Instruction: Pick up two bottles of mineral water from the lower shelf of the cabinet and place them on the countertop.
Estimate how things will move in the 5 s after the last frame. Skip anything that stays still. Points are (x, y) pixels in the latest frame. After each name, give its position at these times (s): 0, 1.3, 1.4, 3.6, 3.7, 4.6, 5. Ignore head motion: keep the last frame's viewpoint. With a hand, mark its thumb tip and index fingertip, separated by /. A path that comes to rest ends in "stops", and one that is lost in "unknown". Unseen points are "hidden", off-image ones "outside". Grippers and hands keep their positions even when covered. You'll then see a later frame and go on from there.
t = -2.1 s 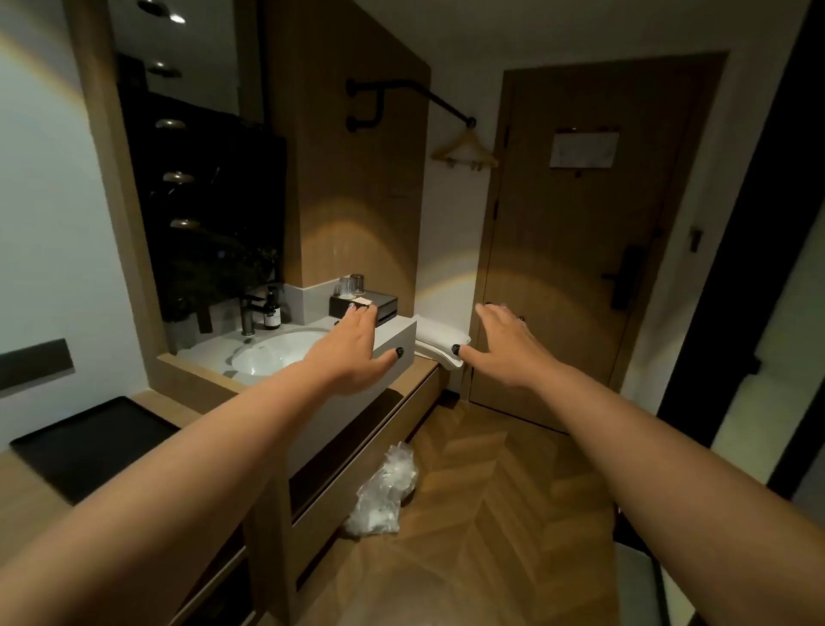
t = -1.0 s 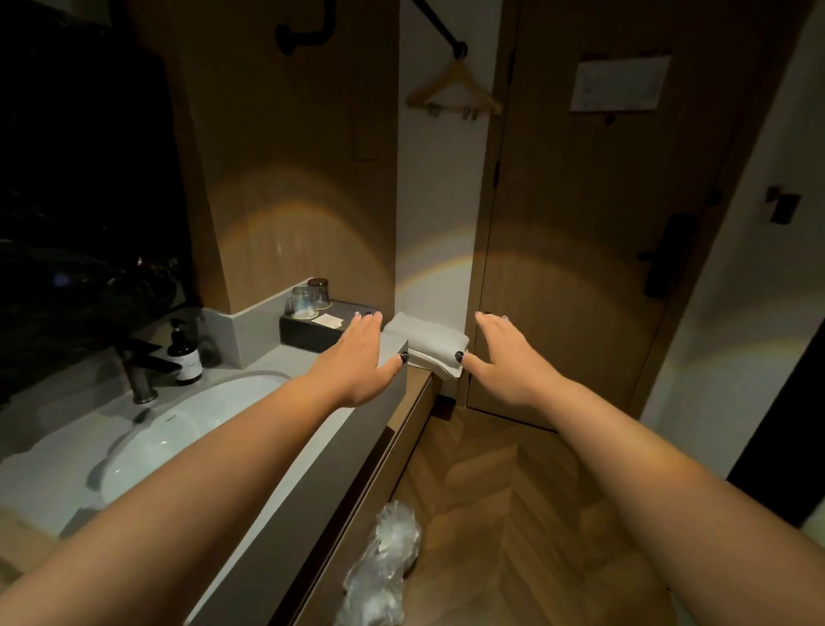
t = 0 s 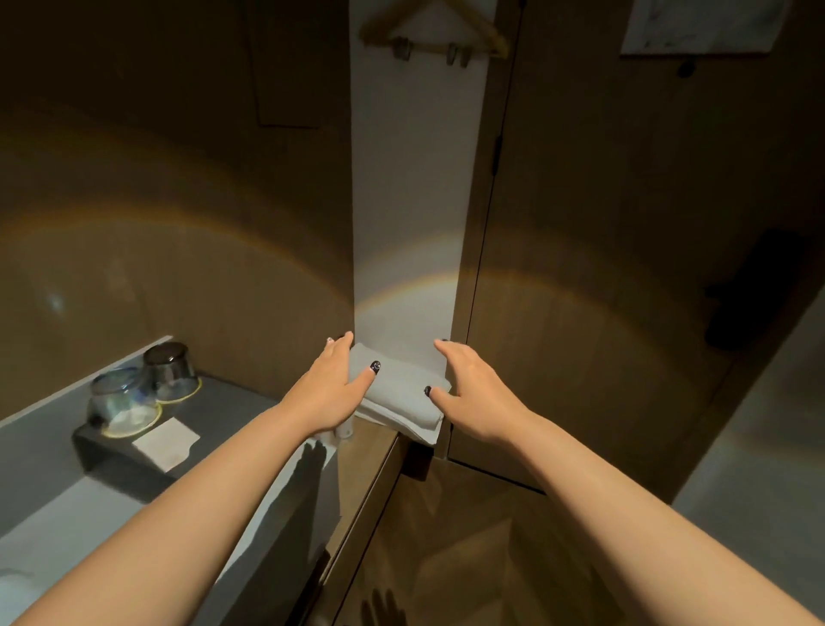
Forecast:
clear water bottle with white cap and red-lettered label: hidden (338, 393) (338, 393) (314, 406) (320, 407) (324, 404) (327, 371)
clear water bottle with white cap and red-lettered label: hidden (346, 410) (346, 410) (346, 410) (346, 410) (345, 401) (341, 348)
left hand: (372, 364)/(349, 327) (345, 337)/(326, 335) (336, 343)/(319, 341) (305, 393)/(309, 403) (305, 395)/(313, 407) (301, 404)/(320, 395) (303, 371)/(318, 364)
right hand: (428, 384)/(435, 333) (374, 326)/(368, 314) (366, 332)/(360, 322) (326, 418)/(315, 413) (332, 414)/(321, 410) (339, 392)/(339, 386) (335, 338)/(332, 329)

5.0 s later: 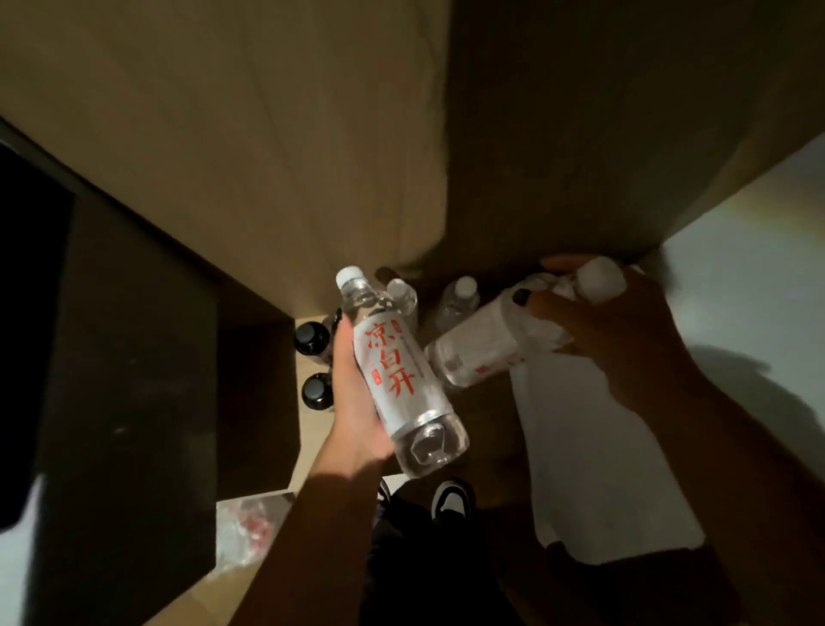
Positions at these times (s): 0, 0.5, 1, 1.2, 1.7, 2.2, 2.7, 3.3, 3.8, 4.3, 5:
clear water bottle with white cap and red-lettered label: (394, 372) (534, 387) hidden hidden hidden hidden hidden hidden hidden hidden hidden
left hand: (368, 306)/(408, 323) (374, 114)/(494, 225) unknown

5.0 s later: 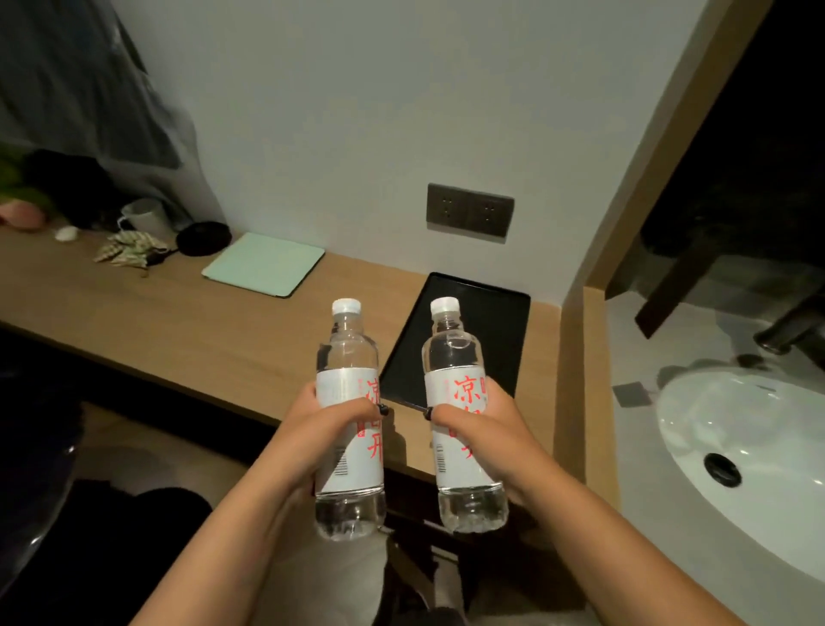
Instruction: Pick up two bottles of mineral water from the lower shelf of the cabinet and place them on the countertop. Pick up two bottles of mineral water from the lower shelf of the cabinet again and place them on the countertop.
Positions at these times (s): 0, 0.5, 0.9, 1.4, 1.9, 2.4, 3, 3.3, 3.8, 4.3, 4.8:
clear water bottle with white cap and red-lettered label: (348, 423) (315, 314) (313, 266) (321, 270) (328, 262) (316, 250) (316, 250) hidden hidden hidden hidden
clear water bottle with white cap and red-lettered label: (460, 418) (390, 312) (378, 280) (367, 281) (372, 281) (365, 276) (365, 276) (365, 276) hidden hidden hidden
left hand: (381, 418)/(365, 393) (337, 330)/(328, 311) (327, 293)/(321, 265) (332, 290)/(326, 270) (337, 284)/(334, 267) (331, 248)/(334, 220) (421, 308)/(459, 264) (561, 530)/(638, 457) outside outside outside
right hand: (425, 414)/(445, 389) (363, 306)/(379, 297) (354, 289)/(373, 267) (346, 285)/(370, 271) (344, 287)/(377, 273) (344, 265)/(397, 241) (422, 338)/(504, 312) (522, 591)/(667, 565) outside outside outside

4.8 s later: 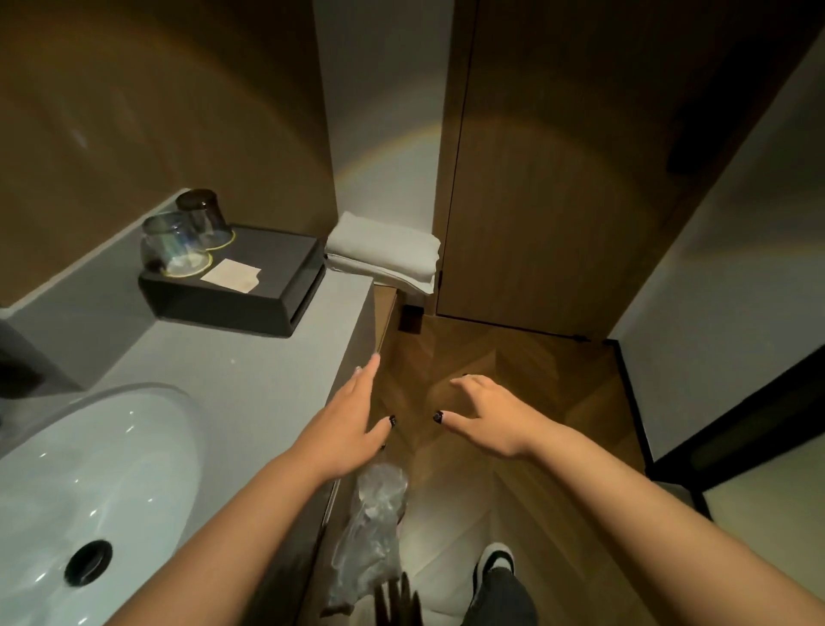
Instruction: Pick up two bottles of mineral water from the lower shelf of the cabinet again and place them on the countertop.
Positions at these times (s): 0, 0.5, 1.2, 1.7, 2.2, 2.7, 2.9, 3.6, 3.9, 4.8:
clear water bottle with white cap and red-lettered label: hidden (305, 286) (305, 286) (305, 286) (305, 286) (309, 285) (307, 288) (337, 283) (356, 287) (360, 259)
left hand: (396, 412)/(380, 347) (421, 279)/(425, 273) (372, 208)/(373, 212) (354, 205)/(348, 205) (327, 239)/(315, 239) (309, 270)/(296, 265) (307, 272)/(297, 268) (331, 251)/(323, 253) (335, 251)/(327, 247) (324, 260)/(311, 269)
right hand: (435, 408)/(450, 372) (478, 278)/(475, 265) (406, 200)/(405, 201) (387, 177)/(380, 182) (353, 223)/(348, 226) (349, 266)/(346, 271) (352, 279)/(348, 284) (347, 283)/(337, 275) (361, 285)/(355, 277) (361, 256)/(356, 248)

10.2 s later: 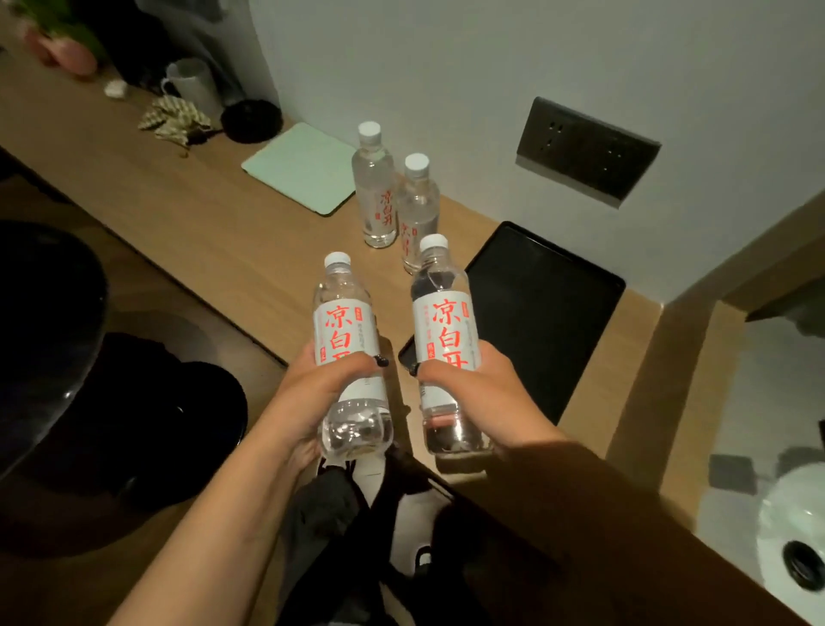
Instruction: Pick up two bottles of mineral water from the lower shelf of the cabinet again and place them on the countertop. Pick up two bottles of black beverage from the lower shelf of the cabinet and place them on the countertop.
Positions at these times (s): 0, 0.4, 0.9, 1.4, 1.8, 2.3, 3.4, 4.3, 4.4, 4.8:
clear water bottle with white cap and red-lettered label: (447, 346) (404, 313) (406, 283) (389, 268) (402, 257) (414, 235) (421, 224) (421, 224) (421, 224) hidden
clear water bottle with white cap and red-lettered label: (348, 359) (330, 278) (329, 231) (345, 233) (352, 224) (378, 207) (396, 205) (396, 205) hidden hidden
left hand: (382, 371)/(368, 338) (330, 245)/(344, 263) (334, 231)/(315, 210) (347, 248)/(332, 212) (354, 242)/(341, 203) (380, 225)/(368, 186) (392, 156)/(402, 78) outside outside unknown
right hand: (414, 364)/(442, 338) (376, 294)/(398, 302) (368, 270)/(405, 275) (357, 258)/(390, 246) (369, 252)/(406, 240) (382, 231)/(417, 225) (431, 221)/(474, 204) outside outside unknown

